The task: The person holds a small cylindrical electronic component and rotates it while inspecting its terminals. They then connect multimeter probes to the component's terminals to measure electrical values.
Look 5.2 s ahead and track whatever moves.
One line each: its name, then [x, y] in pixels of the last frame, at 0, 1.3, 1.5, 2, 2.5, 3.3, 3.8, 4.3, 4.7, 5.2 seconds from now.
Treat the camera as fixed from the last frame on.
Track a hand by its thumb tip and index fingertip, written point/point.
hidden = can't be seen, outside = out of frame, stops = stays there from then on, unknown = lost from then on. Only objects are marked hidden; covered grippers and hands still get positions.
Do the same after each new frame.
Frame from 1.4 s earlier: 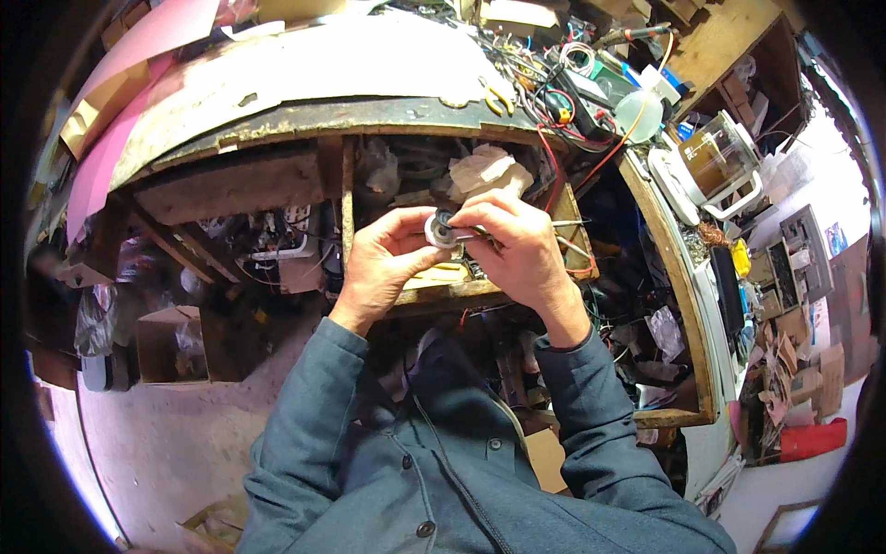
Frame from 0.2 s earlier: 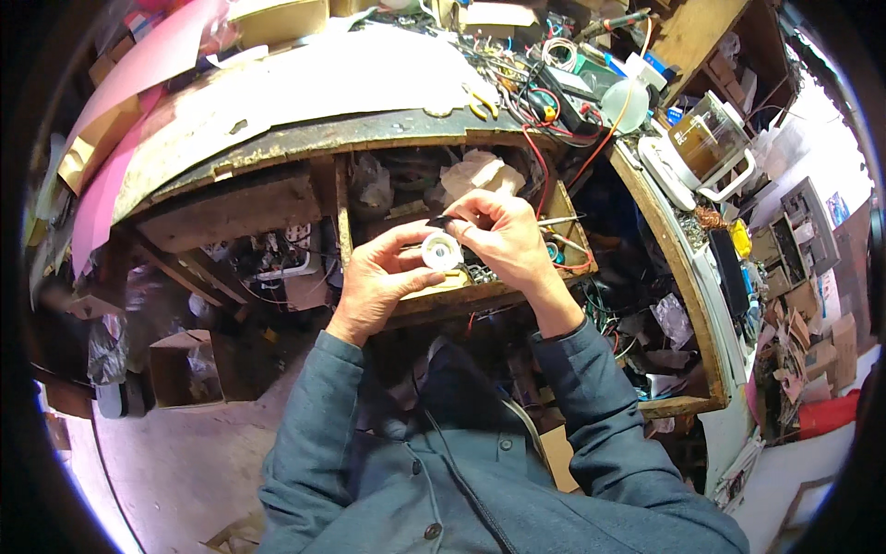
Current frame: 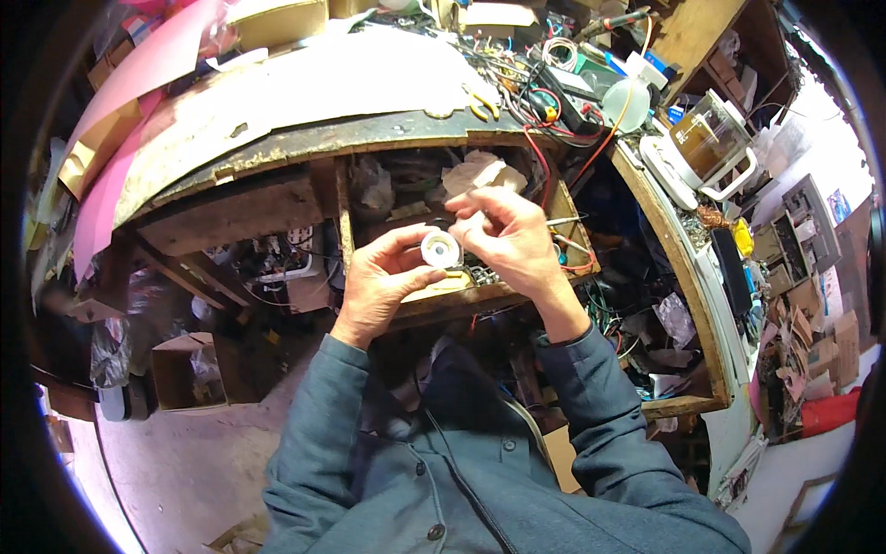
metal tweezers: [482, 219] [476, 240] [478, 240] [482, 231] [482, 217] [470, 228] [470, 227] [481, 221] [485, 182] [477, 221]
right hand: [464, 220]/[464, 221] [458, 255]/[458, 238] [460, 254]/[461, 240] [457, 251]/[458, 238] [457, 239]/[462, 229] [452, 247]/[455, 238] [451, 247]/[453, 235] [453, 240]/[460, 231] [479, 212]/[468, 207] [456, 238]/[471, 246]

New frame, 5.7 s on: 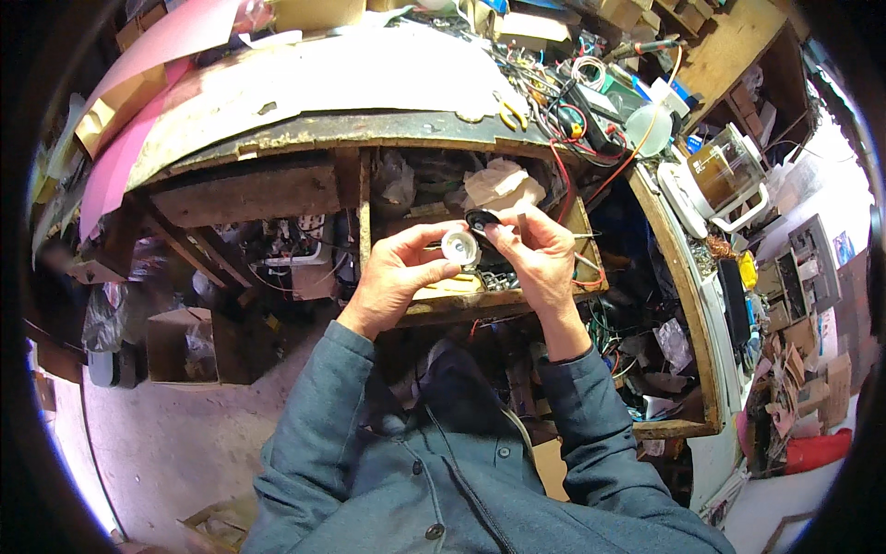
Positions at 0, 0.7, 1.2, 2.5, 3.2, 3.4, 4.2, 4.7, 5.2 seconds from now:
round black component cap: [482, 220] [468, 231] [463, 231] [460, 239] stops
metal tweezers: [522, 226] [500, 248] [498, 249] [482, 249] [479, 254] [480, 254] [476, 262] stops
left hand: [457, 268]/[459, 227] [457, 261]/[460, 231] [457, 261]/[460, 230] [458, 260]/[462, 229] [456, 257]/[463, 226] [456, 256]/[462, 223] [444, 243]/[456, 226] [447, 256]/[456, 227] [447, 252]/[455, 228]
right hand: [488, 230]/[492, 223] [481, 245]/[484, 231] [480, 248]/[480, 233] [483, 247]/[477, 236] [478, 257]/[472, 241] [475, 257]/[471, 240] [473, 263]/[466, 244] stops

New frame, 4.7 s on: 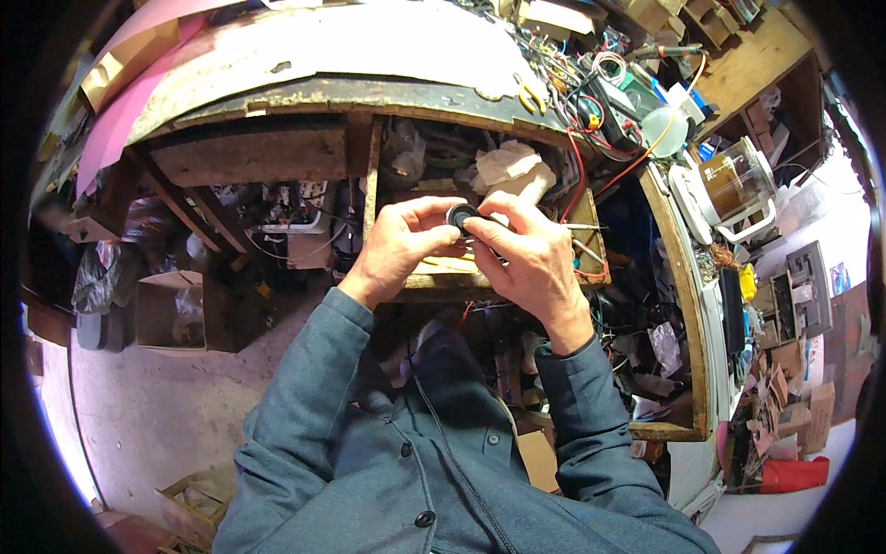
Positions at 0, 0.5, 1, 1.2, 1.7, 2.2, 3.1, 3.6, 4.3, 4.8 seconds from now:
white cylindrical component housing: [462, 223] [462, 221] [460, 225] [462, 224] [454, 224] [451, 213] [429, 201] [428, 201] [433, 201] [455, 227]
round black component cap: [462, 216] [462, 214] [460, 219] [462, 217] [454, 219] [442, 210] [416, 199] [414, 199] [419, 199] [447, 224]
metal tweezers: [483, 242] [481, 239] [490, 233] [495, 228] [478, 223] [476, 219] [452, 217] [452, 218] [457, 218] [489, 214]
left hand: [454, 232]/[465, 204] [455, 228]/[465, 205] [455, 223]/[463, 201] [455, 222]/[465, 201] [452, 221]/[461, 207] [439, 207]/[447, 193] [412, 195]/[426, 188] [410, 194]/[424, 187] [413, 195]/[427, 187] [446, 219]/[454, 212]
right hand: [480, 245]/[474, 223] [482, 241]/[475, 223] [480, 236]/[481, 212] [473, 229]/[479, 212] [458, 229]/[465, 223] [481, 211]/[485, 224] [465, 220]/[469, 224] stops

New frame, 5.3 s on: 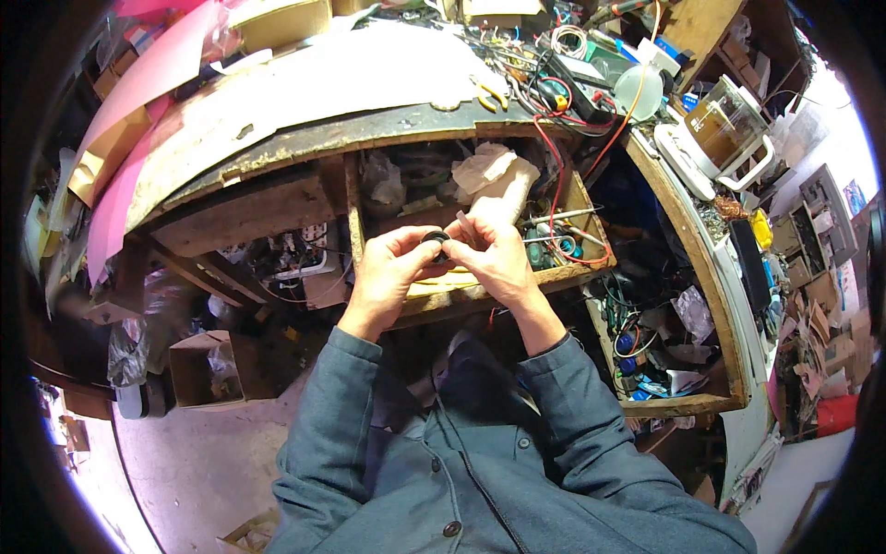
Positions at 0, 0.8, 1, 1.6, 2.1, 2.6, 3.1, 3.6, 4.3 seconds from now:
metal tweezers: [465, 224] [465, 244] stops

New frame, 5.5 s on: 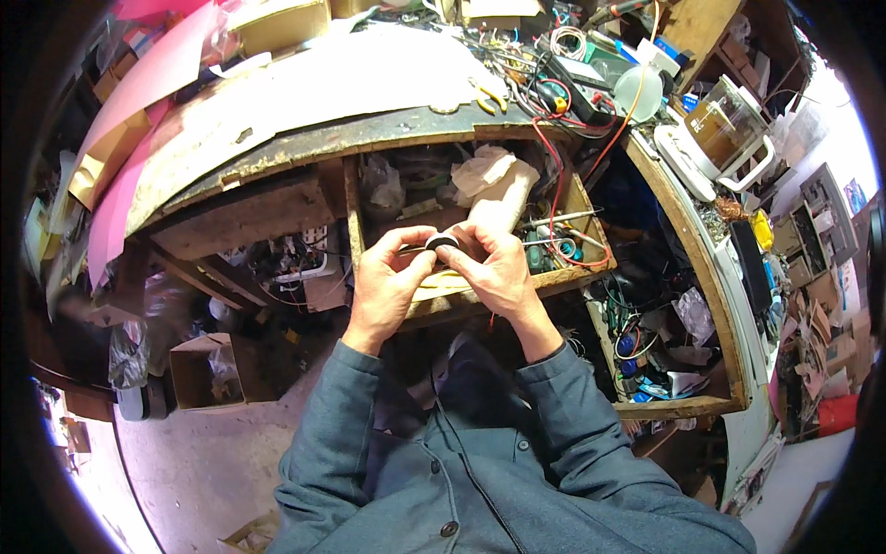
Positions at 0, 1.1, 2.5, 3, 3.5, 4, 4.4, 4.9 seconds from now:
metal tweezers: [465, 241] [467, 236] [466, 223] stops

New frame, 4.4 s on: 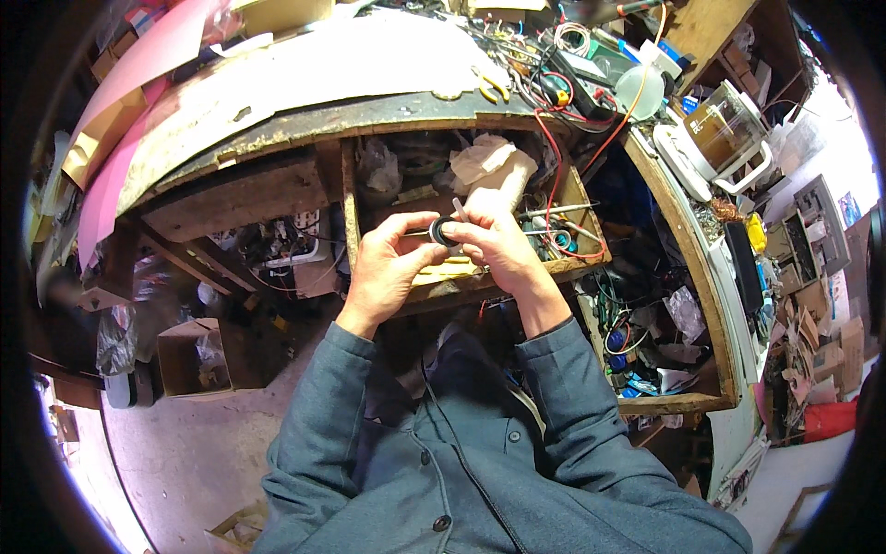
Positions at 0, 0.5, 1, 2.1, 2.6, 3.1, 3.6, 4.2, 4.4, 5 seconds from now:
white cylindrical component housing: [442, 231] [443, 232] [443, 234] [437, 215] [411, 205] [412, 208] stops
metal tweezers: [458, 208] [461, 209] [463, 208] [473, 202] [487, 74] stops
multimeter probe with red lead: [581, 230] [581, 230] [581, 230] [581, 230] [581, 230] [581, 230] [581, 230] [581, 230] [570, 227] [553, 210]
left hand: [441, 250]/[437, 219] [442, 251]/[438, 218] [439, 243]/[442, 222] [433, 229]/[429, 209] [409, 220]/[406, 205] [412, 220]/[408, 205] [416, 219]/[413, 206] [418, 220]/[415, 207] unknown
right hand: [446, 225]/[446, 229] [446, 227]/[446, 230] [450, 218]/[453, 215] [473, 210]/[453, 208] [489, 78]/[496, 77] [528, 105]/[527, 110] [601, 205]/[590, 188] [582, 219]/[561, 217] [576, 225]/[561, 226] [565, 187]/[559, 191]

